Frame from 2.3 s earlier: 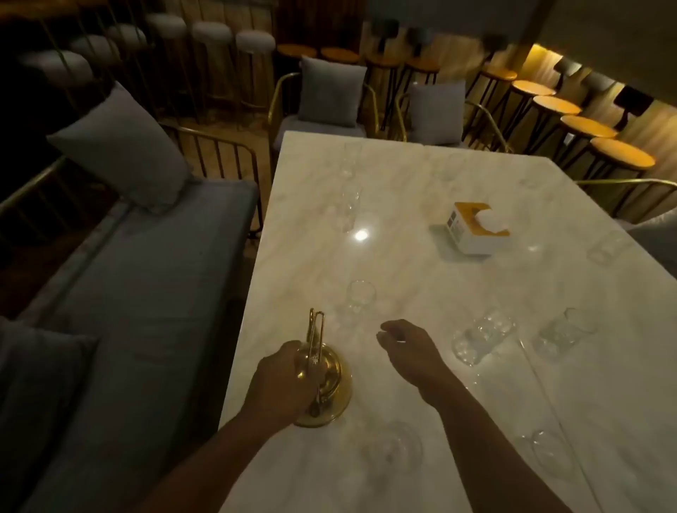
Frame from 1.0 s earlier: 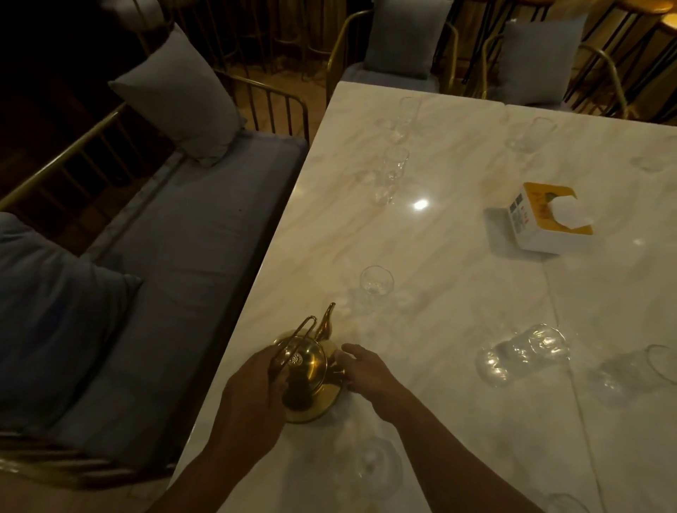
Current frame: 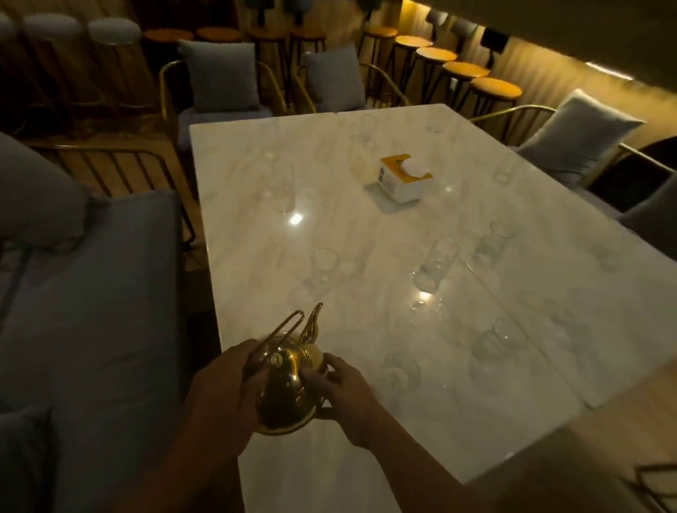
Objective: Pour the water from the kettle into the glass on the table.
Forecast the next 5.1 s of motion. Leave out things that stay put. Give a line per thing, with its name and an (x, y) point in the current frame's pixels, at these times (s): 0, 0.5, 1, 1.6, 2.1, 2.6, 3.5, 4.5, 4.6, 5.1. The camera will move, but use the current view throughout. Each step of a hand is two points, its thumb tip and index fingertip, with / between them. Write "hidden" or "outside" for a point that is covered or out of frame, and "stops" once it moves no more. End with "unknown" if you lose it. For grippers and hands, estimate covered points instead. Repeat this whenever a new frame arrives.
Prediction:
golden kettle: (282, 385) (315, 456) (349, 474) (361, 467) (364, 466) (361, 467) (359, 471) (370, 482) (381, 481) (506, 449)
left hand: (263, 369)/(270, 345) (296, 429)/(312, 410) (338, 432)/(346, 405) (358, 410)/(358, 377) (368, 406)/(366, 374) (369, 405)/(367, 373) (370, 407)/(369, 373) (362, 437)/(371, 412) (375, 438)/(380, 406) (514, 397)/(502, 358)
right hand: (299, 371)/(309, 355) (331, 448)/(343, 417) (361, 461)/(362, 436) (374, 451)/(369, 444) (381, 449)/(371, 444) (378, 449)/(370, 443) (376, 454)/(368, 448) (381, 469)/(391, 434) (387, 464)/(398, 434) (500, 433)/(486, 408)

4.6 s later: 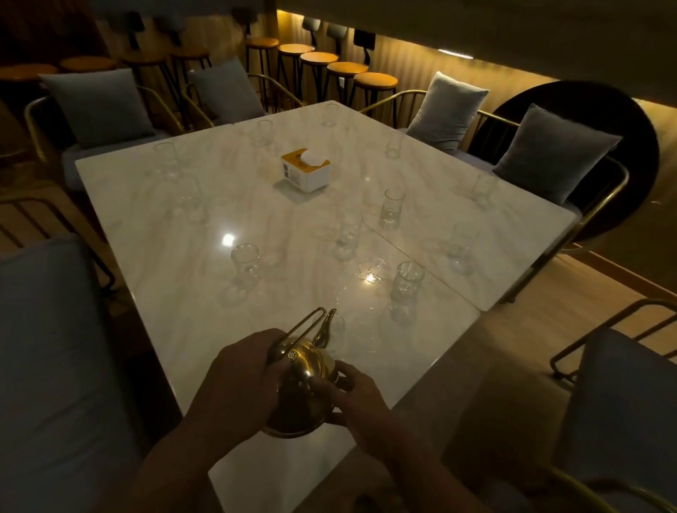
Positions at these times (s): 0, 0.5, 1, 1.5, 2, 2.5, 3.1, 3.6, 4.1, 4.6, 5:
golden kettle: (297, 386) (376, 336) (424, 305) (428, 307) (425, 308) (424, 309) (423, 309) (423, 310) (421, 310) (416, 291) (384, 249)
left hand: (284, 354)/(285, 332) (378, 293)/(368, 271) (430, 263)/(416, 249) (434, 260)/(419, 249) (432, 258)/(416, 247) (433, 257)/(418, 248) (431, 255)/(416, 246) (431, 255)/(415, 246) (428, 261)/(413, 250) (419, 250)/(410, 241) (390, 202)/(383, 189)
right hand: (311, 383)/(321, 363) (389, 331)/(384, 322) (432, 300)/(418, 295) (435, 299)/(420, 300) (432, 299)/(418, 301) (432, 299)/(417, 303) (431, 300)/(416, 303) (431, 300)/(416, 304) (427, 304)/(415, 303) (424, 290)/(417, 281) (394, 251)/(395, 241)

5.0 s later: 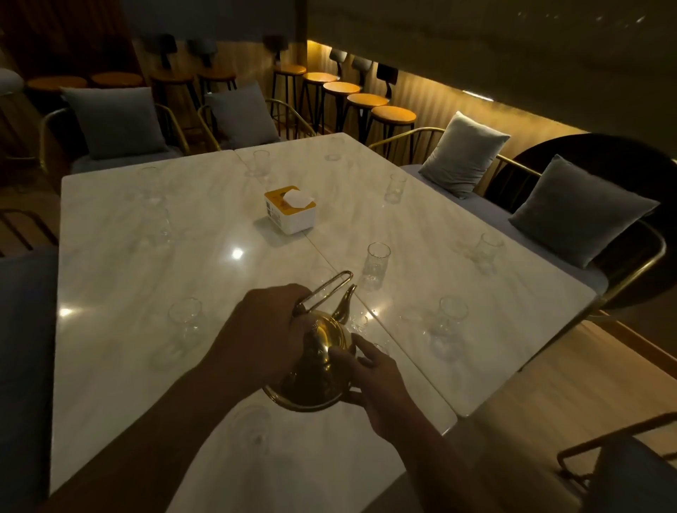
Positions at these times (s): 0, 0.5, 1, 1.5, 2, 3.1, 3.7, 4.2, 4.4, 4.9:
golden kettle: (310, 361) (286, 310) (283, 302) (282, 304) (283, 305) (284, 306) (287, 298) (235, 309) (177, 332) (41, 377)
left hand: (315, 308)/(313, 284) (287, 262)/(285, 249) (295, 258)/(289, 246) (296, 261)/(291, 251) (297, 260)/(293, 250) (303, 255)/(297, 246) (282, 261)/(279, 250) (224, 271)/(223, 257) (164, 288)/(167, 269) (24, 322)/(39, 299)
right hand: (332, 357)/(340, 338) (298, 307)/(307, 304) (300, 294)/(298, 301) (299, 294)/(295, 305) (301, 294)/(295, 305) (304, 296)/(296, 306) (298, 298)/(303, 290) (252, 310)/(257, 300) (199, 329)/(215, 315) (71, 369)/(110, 352)

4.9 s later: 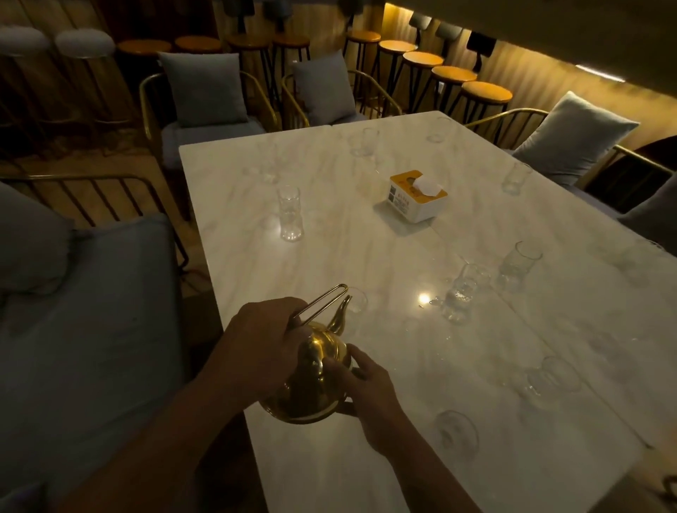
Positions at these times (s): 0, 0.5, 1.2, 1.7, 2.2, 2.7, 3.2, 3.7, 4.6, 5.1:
golden kettle: (307, 372) (294, 365) (301, 353) (302, 356) (301, 353) (300, 355) (301, 355) (303, 354) (264, 295) (237, 238)
left hand: (308, 319)/(307, 294) (309, 303)/(304, 282) (327, 288)/(321, 270) (328, 291)/(321, 272) (328, 286)/(322, 269) (329, 286)/(322, 268) (329, 285)/(323, 268) (322, 290)/(318, 271) (260, 262)/(271, 246) (229, 195)/(236, 179)
right hand: (327, 366)/(331, 345) (316, 351)/(319, 345) (326, 342)/(320, 345) (326, 342)/(320, 345) (327, 340)/(319, 344) (327, 341)/(320, 344) (327, 341)/(319, 347) (326, 343)/(325, 341) (278, 298)/(302, 290) (250, 240)/(273, 237)

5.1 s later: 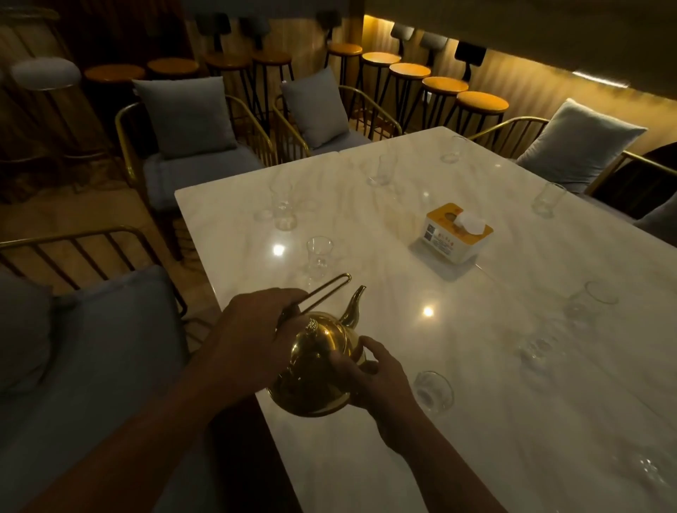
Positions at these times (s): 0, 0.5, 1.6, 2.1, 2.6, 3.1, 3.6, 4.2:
golden kettle: (315, 364) (278, 280) (261, 251) (262, 248) (257, 249) (255, 251) stops
left hand: (307, 312)/(308, 284) (273, 240)/(277, 230) (277, 205)/(280, 197) (284, 202)/(287, 195) (283, 200)/(285, 195) stops
right hand: (332, 361)/(346, 339) (292, 280)/(313, 275) (281, 247)/(288, 257) (285, 247)/(286, 257) (281, 246)/(282, 259) stops

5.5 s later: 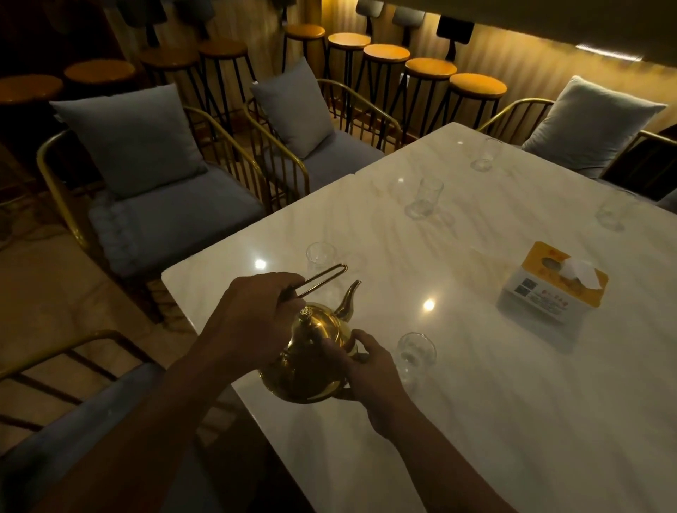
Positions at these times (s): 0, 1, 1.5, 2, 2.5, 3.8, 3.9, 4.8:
golden kettle: (307, 353) (244, 269) (254, 271) (253, 271) (251, 269) (246, 269) stops
left hand: (301, 295)/(302, 273) (252, 214)/(258, 202) (273, 217)/(276, 203) (280, 214)/(282, 205) (282, 211)/(285, 202) (281, 208)/(282, 200) stops
right hand: (326, 344)/(339, 330) (265, 263)/(281, 268) (277, 264)/(284, 272) (281, 265)/(277, 276) (280, 262)/(273, 276) stops

